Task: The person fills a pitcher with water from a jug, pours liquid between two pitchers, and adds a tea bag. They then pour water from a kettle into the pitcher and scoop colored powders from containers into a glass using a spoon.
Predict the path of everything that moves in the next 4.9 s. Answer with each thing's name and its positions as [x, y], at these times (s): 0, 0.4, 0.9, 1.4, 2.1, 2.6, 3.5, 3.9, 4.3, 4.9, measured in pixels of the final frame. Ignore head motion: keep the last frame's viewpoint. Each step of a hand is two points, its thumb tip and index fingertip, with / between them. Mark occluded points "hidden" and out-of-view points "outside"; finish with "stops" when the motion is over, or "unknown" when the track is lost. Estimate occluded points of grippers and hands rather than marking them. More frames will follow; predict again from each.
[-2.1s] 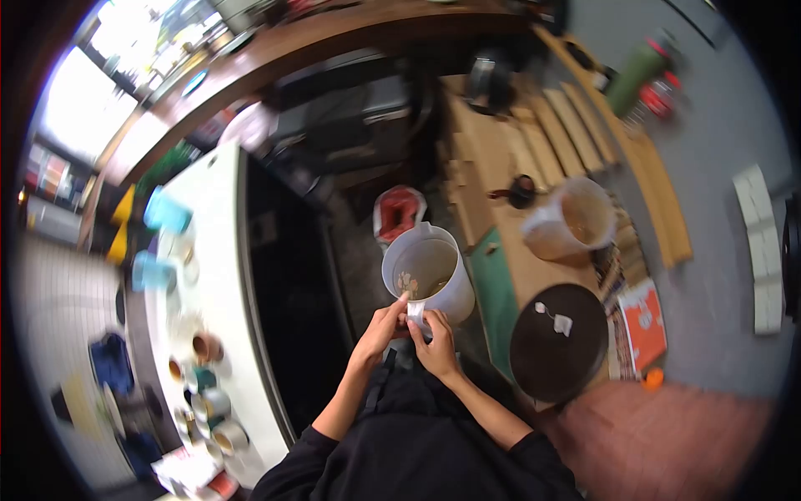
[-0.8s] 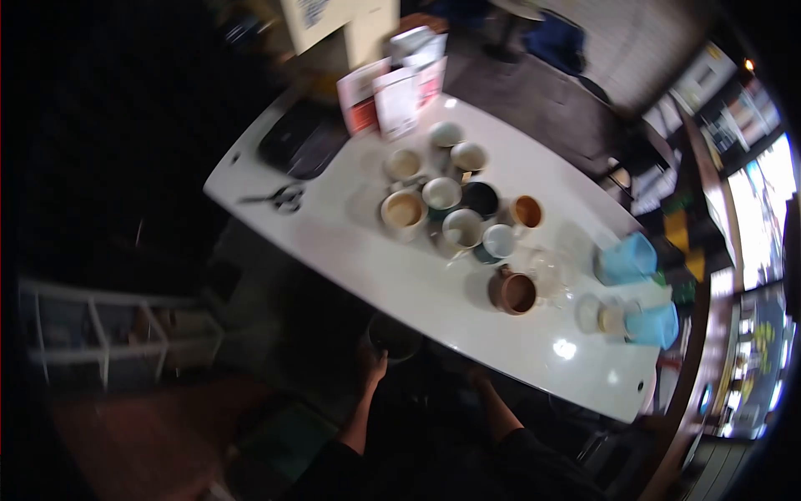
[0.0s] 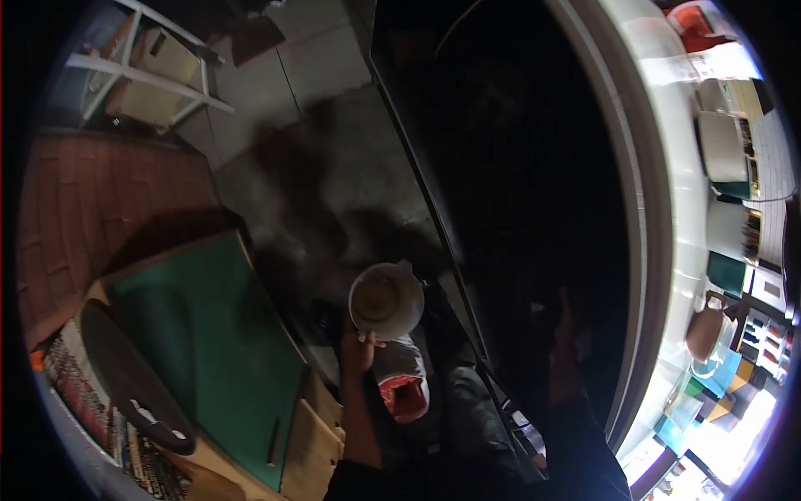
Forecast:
translucent plastic pitcher with colorful print: [386, 301] [398, 281] [400, 251] [349, 241] [325, 249] [323, 250] stops
large blue water jug: hidden [522, 280] [488, 254] [432, 229] [422, 230] [423, 231] stops
left hand: [370, 326]/[358, 303] [380, 302]/[362, 279] [385, 272]/[366, 246] [347, 260]/[321, 243] [335, 263]/[313, 247] [333, 265]/[309, 249] [334, 272]/[312, 253] [335, 273]/[312, 254] stops
right hand: [564, 287]/[571, 279] [546, 279]/[561, 275] [481, 253]/[489, 242] [393, 235]/[391, 221] [365, 244]/[359, 236] [360, 246]/[354, 241] [360, 254]/[354, 245] [359, 254]/[354, 245] [359, 253]/[355, 248] [358, 255]/[356, 251]

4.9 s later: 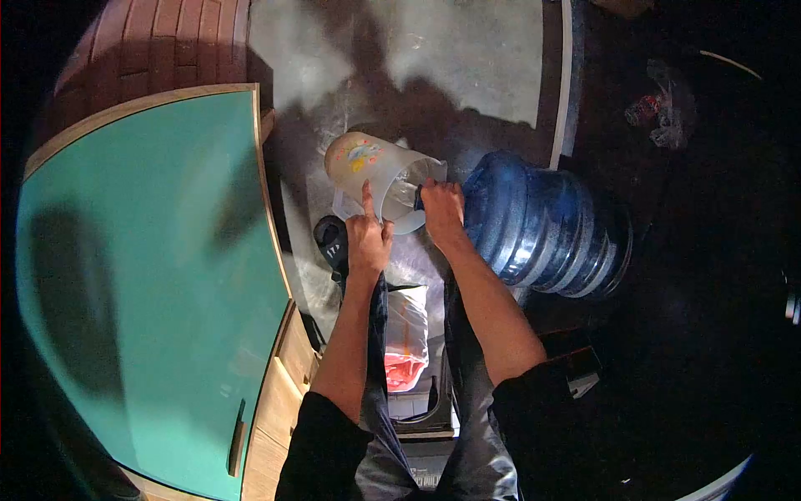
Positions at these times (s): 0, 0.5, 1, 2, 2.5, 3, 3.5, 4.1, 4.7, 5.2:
translucent plastic pitcher with colorful print: [383, 178] [382, 180] [393, 189] [393, 191] [389, 196] [387, 195] [388, 196] [407, 199] [416, 204] [412, 208]
large blue water jug: [539, 225] [540, 226] [543, 227] [540, 230] [538, 229] [538, 230] [538, 231] [548, 231] [560, 236] [600, 266]
left hand: [387, 220]/[362, 179] [381, 218]/[353, 181] [382, 222]/[356, 188] [374, 219]/[363, 178] [377, 227]/[364, 186] [378, 226]/[365, 187] [378, 232]/[363, 192] [381, 226]/[367, 191] [403, 237]/[376, 212] [404, 239]/[371, 221]
right hand: [432, 196]/[432, 189] [436, 202]/[432, 190] [439, 200]/[437, 189] [435, 216]/[433, 203] [432, 208]/[433, 197] [433, 208]/[432, 199] [431, 208]/[432, 200] [450, 219]/[444, 200] [468, 235]/[463, 210] [571, 291]/[578, 265]

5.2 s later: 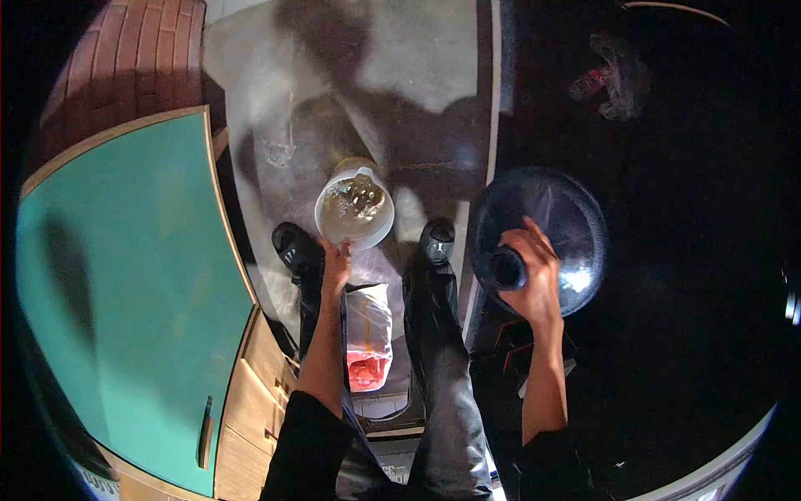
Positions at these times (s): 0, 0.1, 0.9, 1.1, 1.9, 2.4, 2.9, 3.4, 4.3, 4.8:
translucent plastic pitcher with colorful print: [354, 207] [353, 207] [353, 206] [355, 207] [361, 208] [371, 290] hidden hidden hidden hidden
large blue water jug: [538, 242] [553, 247] [579, 275] [582, 275] [578, 272] [578, 272] hidden hidden hidden hidden
left hand: [348, 237]/[318, 222] [346, 236]/[318, 228] [354, 235]/[328, 224] [351, 229]/[330, 221] [365, 170]/[359, 167] [311, 254]/[334, 245] unknown
right hand: [502, 269]/[502, 239] [538, 275]/[544, 250] [614, 326]/[622, 318] [628, 316]/[631, 315] [335, 250]/[345, 242] [386, 349]/[397, 328] unknown

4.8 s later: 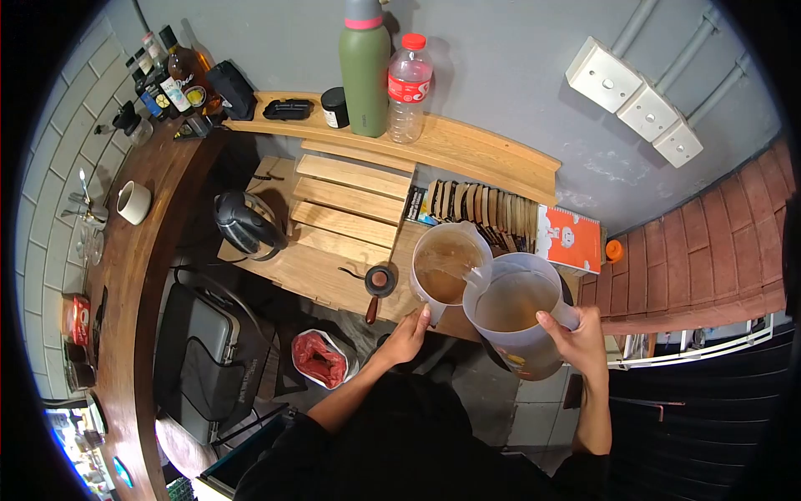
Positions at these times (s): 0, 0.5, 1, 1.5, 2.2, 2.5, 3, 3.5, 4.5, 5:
translucent plastic pitcher with colorful print: [517, 312] [523, 312] [531, 303] [534, 303] [536, 307] [540, 309] [579, 338] [634, 445] hidden hidden
left hand: [428, 306]/[430, 315] [426, 307]/[431, 311] [425, 309]/[429, 300] [427, 309]/[430, 303] [425, 308]/[432, 312] [423, 308]/[433, 311] [426, 319]/[417, 313] [518, 404]/[474, 370] outside outside
right hand: [540, 311]/[545, 321] [536, 300]/[548, 308] [531, 292]/[547, 293] [527, 289]/[545, 292] [527, 294]/[543, 292] [532, 297]/[543, 291] [569, 309]/[578, 323] [580, 355]/[591, 358] outside outside

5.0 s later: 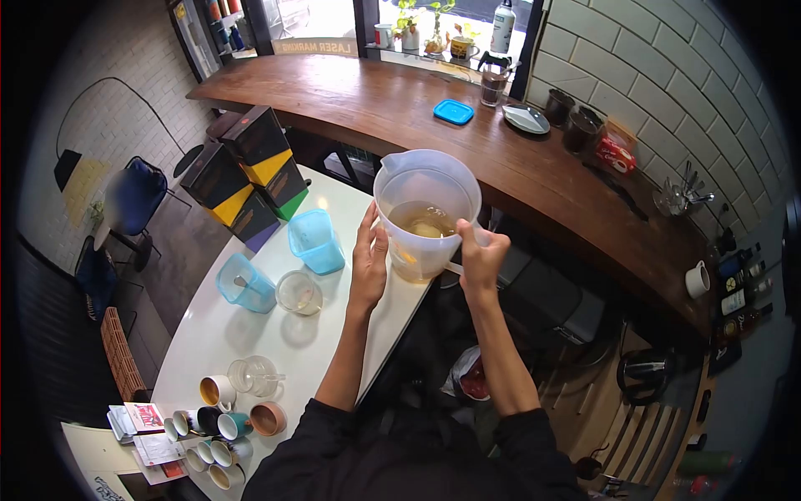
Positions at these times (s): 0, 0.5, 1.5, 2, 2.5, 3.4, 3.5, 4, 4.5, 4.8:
translucent plastic pitcher with colorful print: [425, 215] [403, 206] [431, 250] stops
white tea bag with string and tag: hidden hidden outside outside outside outside outside outside outside [574, 494]
left hand: [384, 225]/[375, 200] [407, 280]/[413, 276] outside outside outside outside outside outside outside [595, 488]/[587, 491]
right hand: [461, 217]/[454, 231] [432, 218]/[442, 216] outside outside outside outside outside outside outside [573, 477]/[573, 472]

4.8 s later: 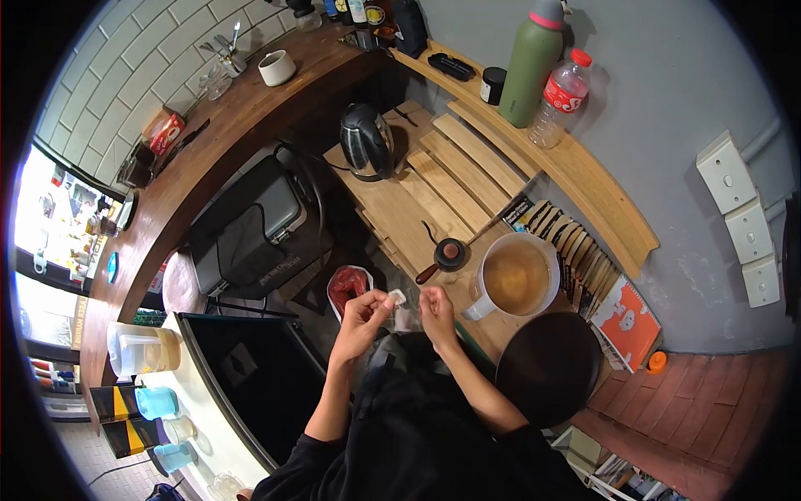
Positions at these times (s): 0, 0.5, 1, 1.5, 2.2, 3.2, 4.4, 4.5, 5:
white tea bag with string and tag: [403, 319] [375, 329] [347, 282] [381, 299] [360, 294] [362, 283] [439, 322] [434, 309] [447, 328]
small black gooseneck kettle with wooden handle: [452, 254] [452, 254] [448, 253] [448, 251] [447, 252] [448, 252] [593, 271] [594, 265] [576, 249]
left hand: [392, 297]/[396, 306] [366, 300]/[372, 306] [347, 282]/[351, 282] [363, 283]/[371, 285] [358, 280]/[366, 284] [357, 278]/[366, 284] [444, 285]/[446, 292] [447, 289]/[448, 296] [457, 297]/[458, 303]
right hand: [417, 293]/[416, 289] [421, 265]/[421, 269] [432, 281]/[457, 260] [440, 270]/[450, 237] [447, 245]/[466, 243] [437, 271]/[456, 242] [590, 304]/[586, 265] [592, 296]/[581, 261] [585, 293]/[555, 268]

